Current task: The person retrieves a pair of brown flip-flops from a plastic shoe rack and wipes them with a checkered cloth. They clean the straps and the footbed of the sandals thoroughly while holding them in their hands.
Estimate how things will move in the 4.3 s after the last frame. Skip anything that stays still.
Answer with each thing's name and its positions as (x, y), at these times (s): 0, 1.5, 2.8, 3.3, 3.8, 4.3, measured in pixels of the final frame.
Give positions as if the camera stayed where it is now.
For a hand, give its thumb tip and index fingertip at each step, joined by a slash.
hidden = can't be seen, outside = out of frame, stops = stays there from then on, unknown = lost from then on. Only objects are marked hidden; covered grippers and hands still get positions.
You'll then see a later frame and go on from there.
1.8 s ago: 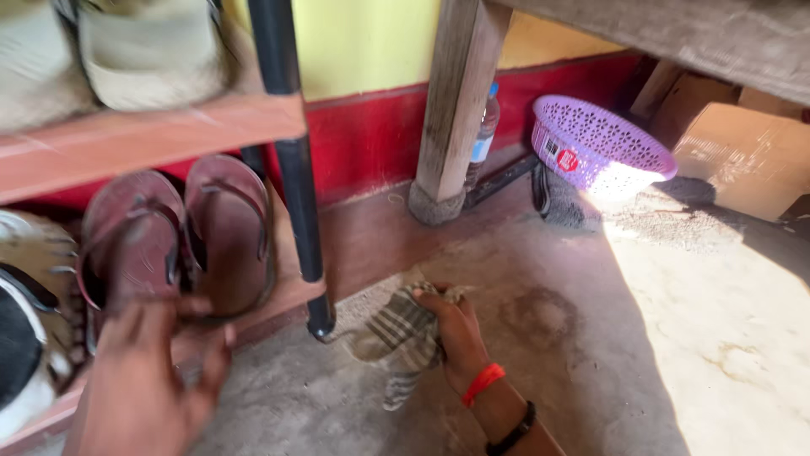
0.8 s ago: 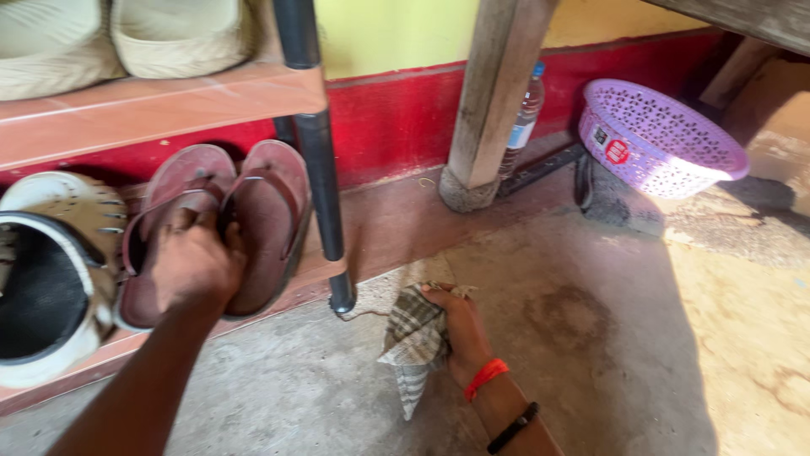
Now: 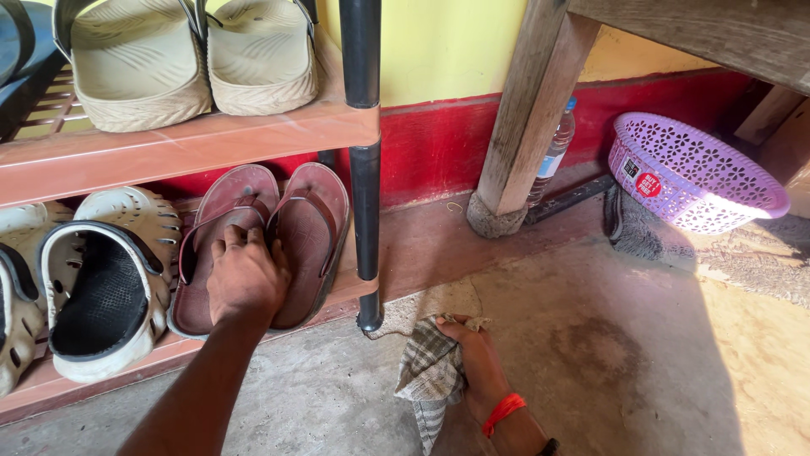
brown flip-flop: (221, 241) (209, 255) (218, 250) (218, 250) (224, 247) (209, 267)
brown flip-flop: (308, 244) (308, 244) (291, 251) (285, 251) (297, 239) (296, 260)
left hand: (278, 244)/(256, 240) (269, 254)/(222, 239) (257, 327)/(244, 285) (270, 279)/(252, 248) (272, 307)/(256, 282) (238, 348)/(227, 322)
right hand: (443, 322)/(436, 323) (422, 329)/(424, 323) (298, 288)/(299, 307) (270, 328)/(294, 267) (278, 339)/(302, 300) (303, 345)/(317, 320)

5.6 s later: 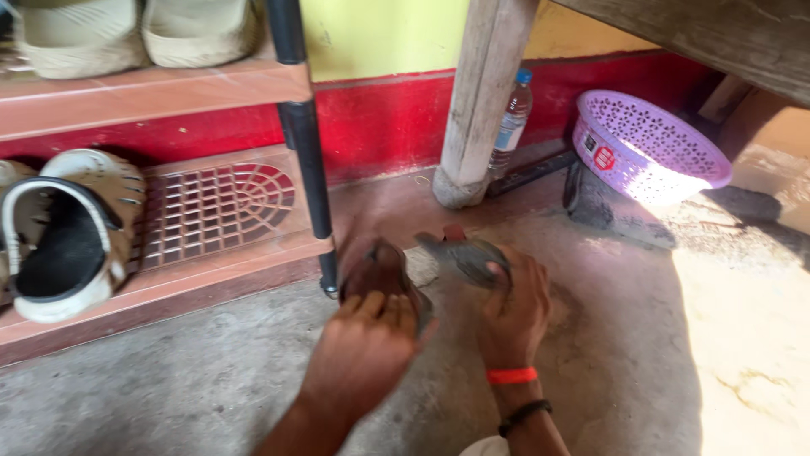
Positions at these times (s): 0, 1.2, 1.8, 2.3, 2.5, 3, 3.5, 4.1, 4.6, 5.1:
brown flip-flop: (380, 289) (375, 265) (367, 275) (367, 275) (378, 257) (380, 286) (377, 275) (344, 313) (351, 329) (363, 326)
brown flip-flop: (466, 260) (449, 262) stops
checkered cloth: hidden hidden hidden (389, 314) (427, 274) (439, 288) (401, 273) (401, 255) (368, 304) (386, 305)
left hand: (432, 330)/(396, 309) (393, 334)/(390, 296) (224, 365)/(212, 336) (334, 311)/(333, 289) (397, 292)/(388, 274) (380, 329)/(370, 317) (360, 296)/(353, 296) (348, 339)/(355, 315) (367, 371)/(377, 351) (342, 333)/(331, 315)
right hand: (499, 262)/(496, 245) (416, 319)/(437, 296) (281, 415)/(288, 414) (388, 318)/(381, 303) (443, 256)/(446, 248) (433, 273)/(439, 259) (420, 258)/(434, 246) (394, 249)/(423, 224) (344, 300)/(366, 263) (380, 305)/(391, 278)

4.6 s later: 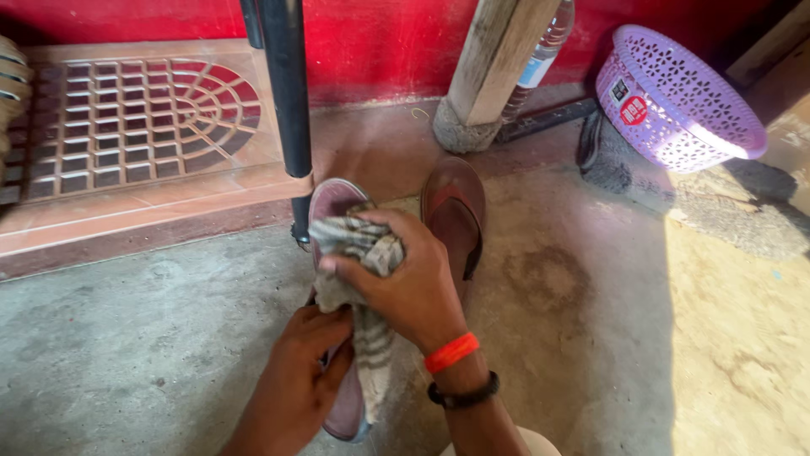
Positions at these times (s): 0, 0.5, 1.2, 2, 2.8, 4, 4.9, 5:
brown flip-flop: (339, 314) (361, 317) (328, 274) (301, 263) (304, 270) (283, 241) (286, 231) (284, 228)
checkered cloth: (358, 272) (376, 271) (405, 246) (412, 235) (352, 250) (364, 269) (320, 264) (305, 269)
left hand: (350, 351)/(363, 328) (320, 305)/(305, 281) (324, 319)/(311, 282) (296, 303)/(276, 267) (310, 314)/(287, 274) (265, 305)/(261, 270) stops
right hand: (326, 267)/(356, 217) (369, 271)/(384, 236) (399, 236)/(416, 209) (423, 219)/(430, 198) (344, 273)/(351, 237) (372, 254)/(374, 224) (316, 298)/(306, 253) (306, 322)/(285, 270)

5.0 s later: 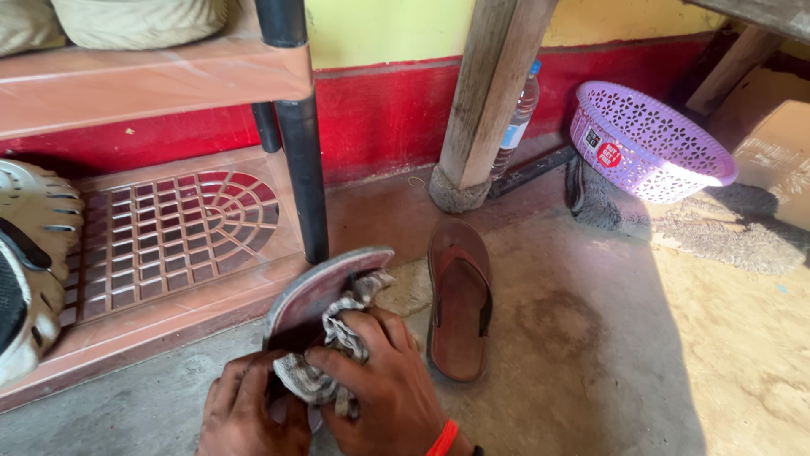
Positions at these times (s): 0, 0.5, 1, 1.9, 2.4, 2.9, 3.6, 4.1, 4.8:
brown flip-flop: (310, 323) (296, 316) (305, 372) (273, 422) (266, 422) (307, 384) (399, 259) (395, 247) (393, 313)
checkered cloth: (329, 355) (323, 327) (332, 342) (294, 356) (282, 366) (356, 331) (423, 254) (434, 251) (423, 260)
left hand: (290, 394)/(282, 353) (291, 389)/(279, 357) (292, 380)/(280, 354) (271, 422)/(243, 396) (265, 419)/(237, 389) (313, 397)/(291, 368) (417, 328)/(402, 294) (405, 298)/(412, 280) (413, 322)/(405, 308)
right hand: (333, 405)/(313, 360) (338, 381)/(305, 320) (351, 354)/(331, 308) (321, 372)/(307, 323) (320, 374)/(292, 331) (369, 347)/(363, 303) (438, 260)/(439, 227) (448, 267)/(450, 220) (437, 271)/(439, 239)

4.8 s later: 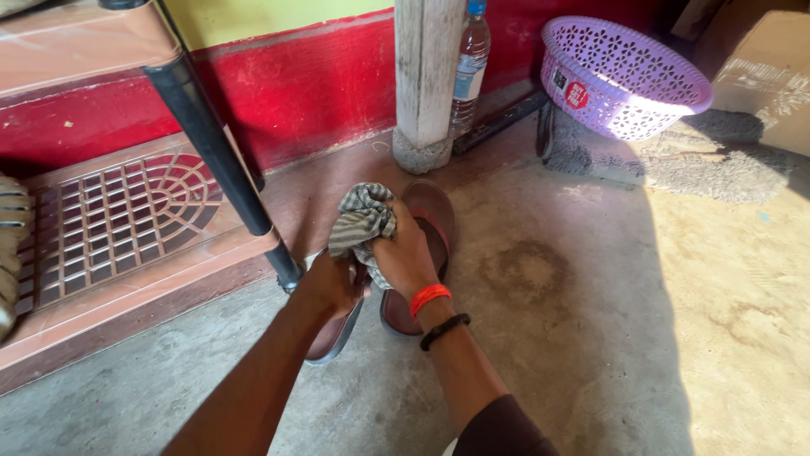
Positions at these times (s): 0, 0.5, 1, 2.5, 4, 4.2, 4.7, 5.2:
brown flip-flop: (348, 281) (337, 266) (342, 260) (338, 260) stops
checkered cloth: (362, 225) (356, 220) (366, 246) (342, 257) (357, 257) (359, 255) (365, 255) (355, 255)
left hand: (368, 289)/(362, 275) (354, 321)/(332, 306) (362, 322)/(331, 296) (360, 321)/(333, 299) stops
right hand: (376, 235)/(377, 202) (371, 239)/(365, 196) (381, 262)/(371, 240) (359, 269)/(342, 243) (376, 252)/(370, 225) (375, 252)/(370, 224) (382, 248)/(374, 221) (368, 257)/(365, 227)

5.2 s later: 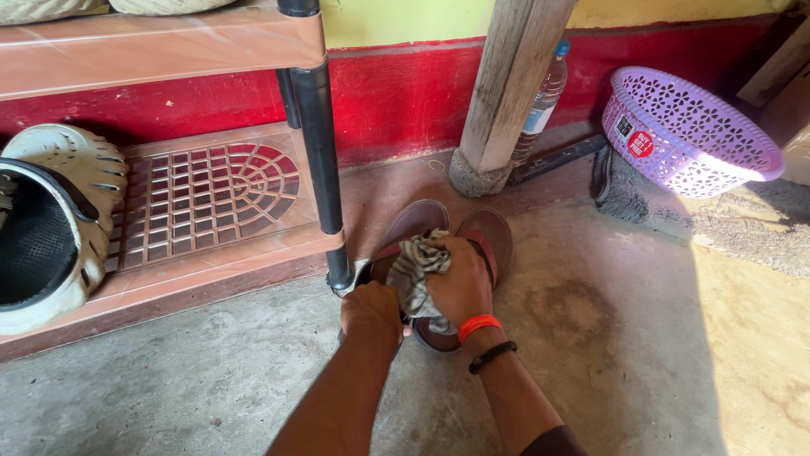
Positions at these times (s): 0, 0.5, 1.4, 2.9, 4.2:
checkered cloth: (419, 269) (415, 267) (401, 254) (387, 254) (421, 262)
left hand: (408, 334)/(384, 310) (407, 332)/(383, 309) (408, 337)/(379, 313) (385, 361)/(376, 321) (388, 351)/(385, 305)
right hand: (432, 271)/(432, 242) (422, 269)/(432, 242) (404, 276)/(395, 238) (403, 275)/(386, 251) (390, 279)/(374, 268)

